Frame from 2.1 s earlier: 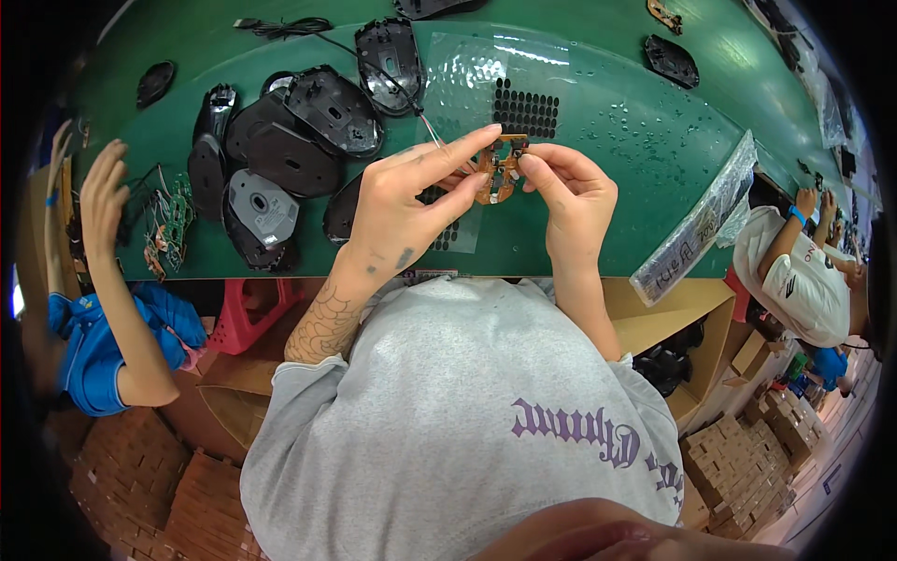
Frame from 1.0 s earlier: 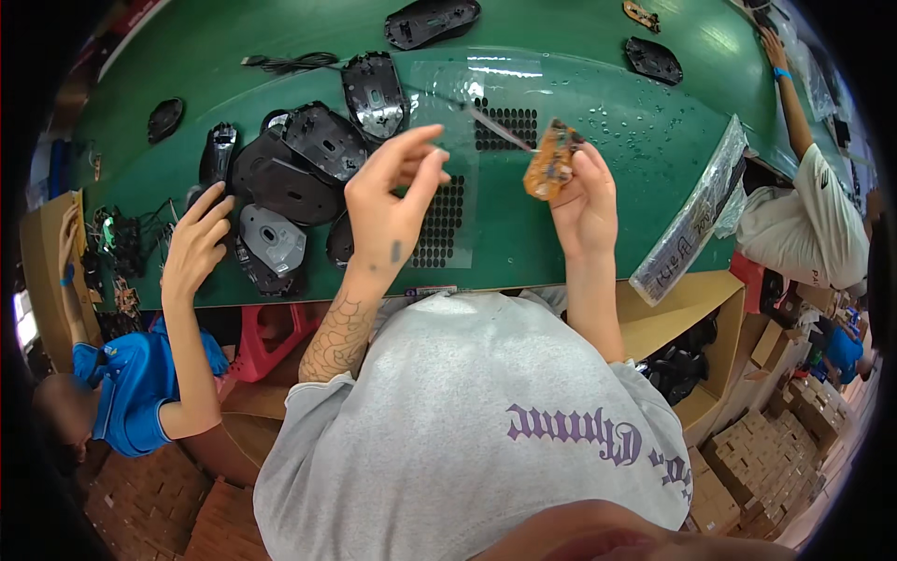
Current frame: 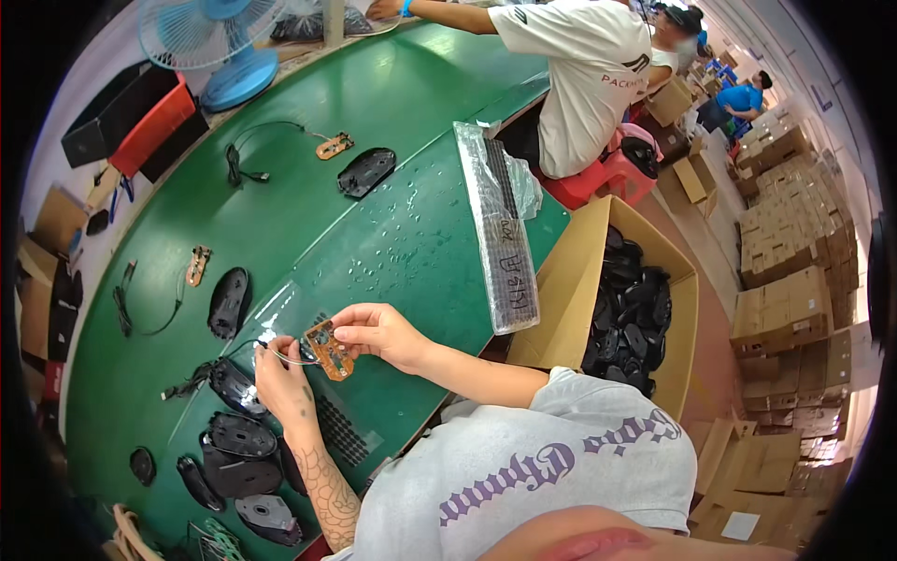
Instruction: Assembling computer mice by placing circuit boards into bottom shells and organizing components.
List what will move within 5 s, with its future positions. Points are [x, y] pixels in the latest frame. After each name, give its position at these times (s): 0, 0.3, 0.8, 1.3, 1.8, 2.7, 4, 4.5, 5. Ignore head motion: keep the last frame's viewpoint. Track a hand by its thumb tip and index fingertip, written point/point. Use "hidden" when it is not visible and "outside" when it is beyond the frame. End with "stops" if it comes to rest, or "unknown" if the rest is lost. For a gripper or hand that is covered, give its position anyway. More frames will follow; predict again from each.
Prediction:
orange mouse circuit board with USB cable: [329, 349] [328, 342] [319, 349] [320, 362] [298, 400] [299, 400] [293, 412] [301, 401] [303, 402]
left hand: [291, 349]/[286, 348] [301, 353]/[295, 352] [307, 368]/[300, 361] [317, 407]/[312, 403] [318, 396]/[310, 394] [312, 392]/[306, 400] [314, 390]/[305, 382] [317, 387]/[313, 381] [315, 386]/[316, 383]
right hand: [337, 335]/[328, 326] [338, 330]/[328, 322] [330, 334]/[318, 325] [348, 334]/[339, 322] [342, 359]/[333, 345] [344, 357]/[335, 343] unknown

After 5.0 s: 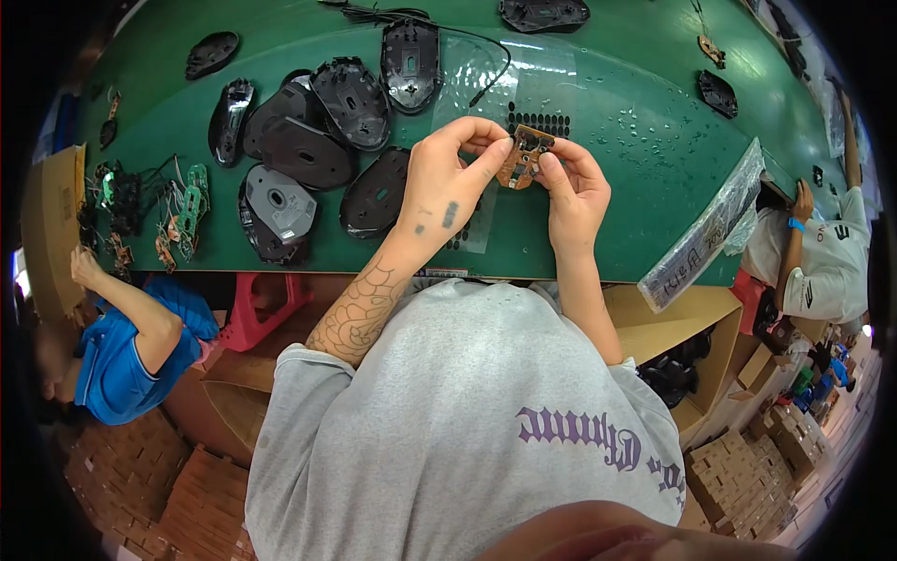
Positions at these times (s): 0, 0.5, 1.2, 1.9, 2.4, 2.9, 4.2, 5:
orange mouse circuit board with USB cable: [524, 157] [511, 151] hidden outside outside stops
left hand: [503, 150]/[504, 149] [481, 109]/[486, 102] unknown
right hand: [542, 161]/[547, 142] [539, 160]/[535, 140] [547, 160]/[542, 134] [522, 156]/[520, 131] [500, 87]/[507, 62] [511, 97]/[507, 90] [512, 123]/[514, 117] [516, 124]/[514, 116]

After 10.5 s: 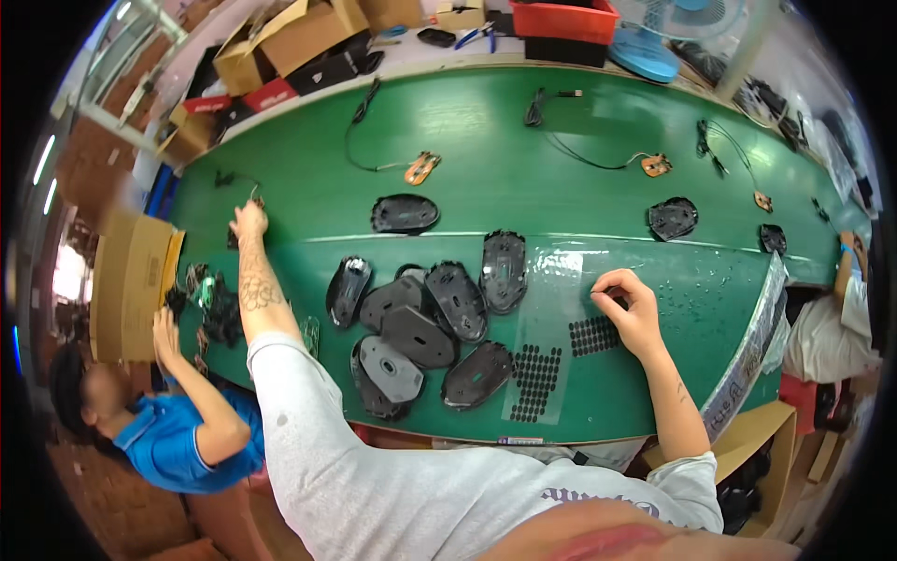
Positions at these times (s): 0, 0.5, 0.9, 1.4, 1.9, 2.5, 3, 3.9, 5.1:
orange mouse circuit board with USB cable: [258, 203] [279, 166] [422, 161] [613, 296] [610, 305] [613, 309] [615, 311] [618, 315] [608, 307]
left hand: [260, 207]/[261, 205] [298, 171]/[300, 169] [406, 157]/[409, 146] [580, 258]/[575, 242] [584, 284]/[583, 266] [588, 289]/[591, 273] [589, 290]/[592, 275] [590, 294]/[598, 278] [561, 325]/[559, 324]
right hand: [599, 300]/[600, 294] [597, 290]/[597, 286] [602, 287]/[600, 276] [613, 270]/[608, 258] [618, 274]/[628, 261] [621, 276]/[644, 278] [622, 278]/[649, 283] [622, 279]/[637, 284] [609, 273]/[602, 257]

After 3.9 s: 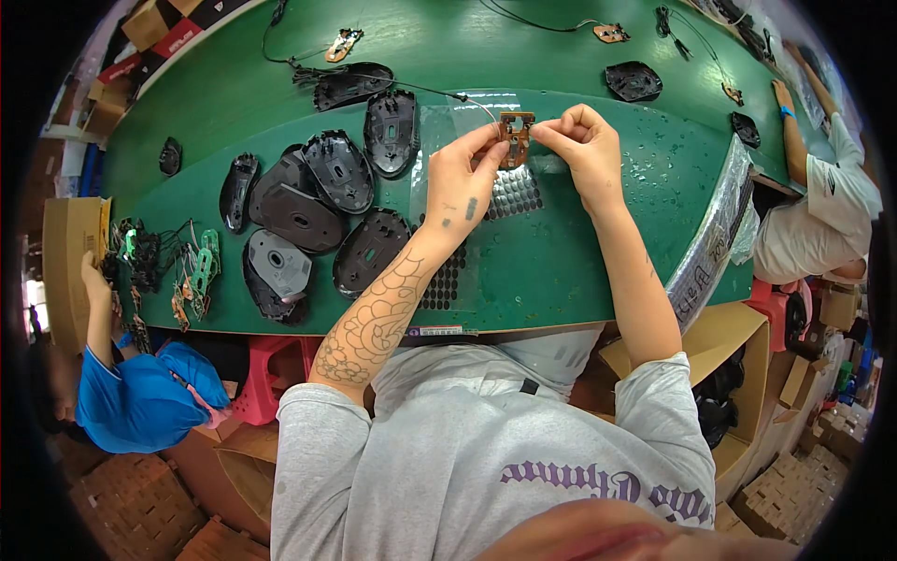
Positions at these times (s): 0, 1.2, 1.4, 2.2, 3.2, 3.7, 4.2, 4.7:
orange mouse circuit board with USB cable: [516, 140] [505, 137] [506, 138] [509, 133] [502, 149] stops
left hand: [501, 151]/[509, 133] [471, 191]/[469, 190] [473, 191]/[469, 190] [482, 158]/[478, 150] [474, 147]/[460, 156] [471, 148]/[459, 158] [473, 144]/[453, 159] [476, 145]/[462, 152]
right hand: [540, 133]/[560, 138] [525, 130]/[517, 117] [523, 129]/[517, 117] [529, 128]/[519, 119] [522, 136]/[512, 128] stops

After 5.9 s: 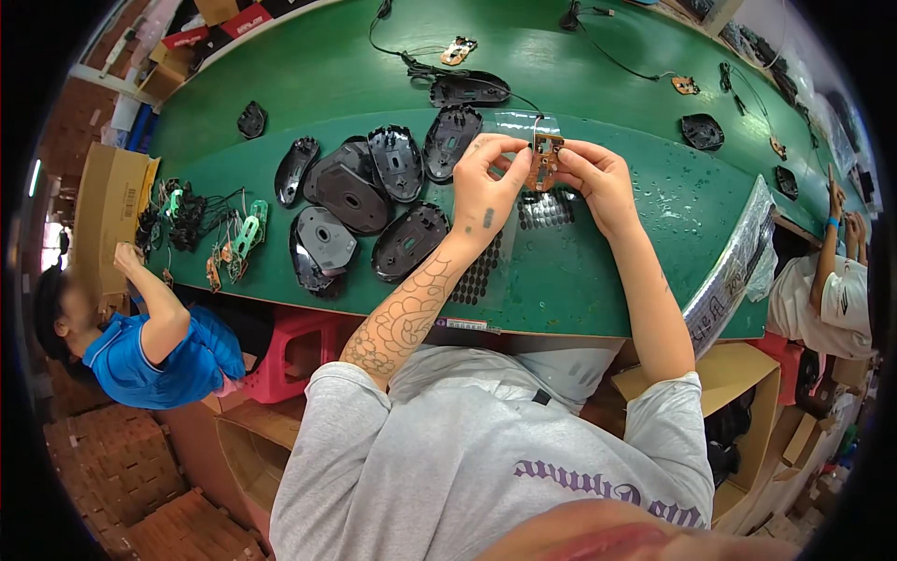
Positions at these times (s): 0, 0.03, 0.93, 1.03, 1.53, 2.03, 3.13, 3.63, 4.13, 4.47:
orange mouse circuit board with USB cable: [544, 161] [544, 161] outside outside [290, 79] [284, 81] stops
left hand: [526, 157]/[526, 152] [526, 157]/[526, 151] outside outside [266, 60]/[265, 54] [345, 96]/[354, 76] [564, 369]/[579, 366] [563, 366]/[579, 365] unknown
right hand: [564, 156]/[552, 144] [565, 156]/[552, 144] [563, 136]/[541, 131] [569, 138]/[547, 132] [562, 139]/[544, 133] [594, 97]/[566, 134] unknown

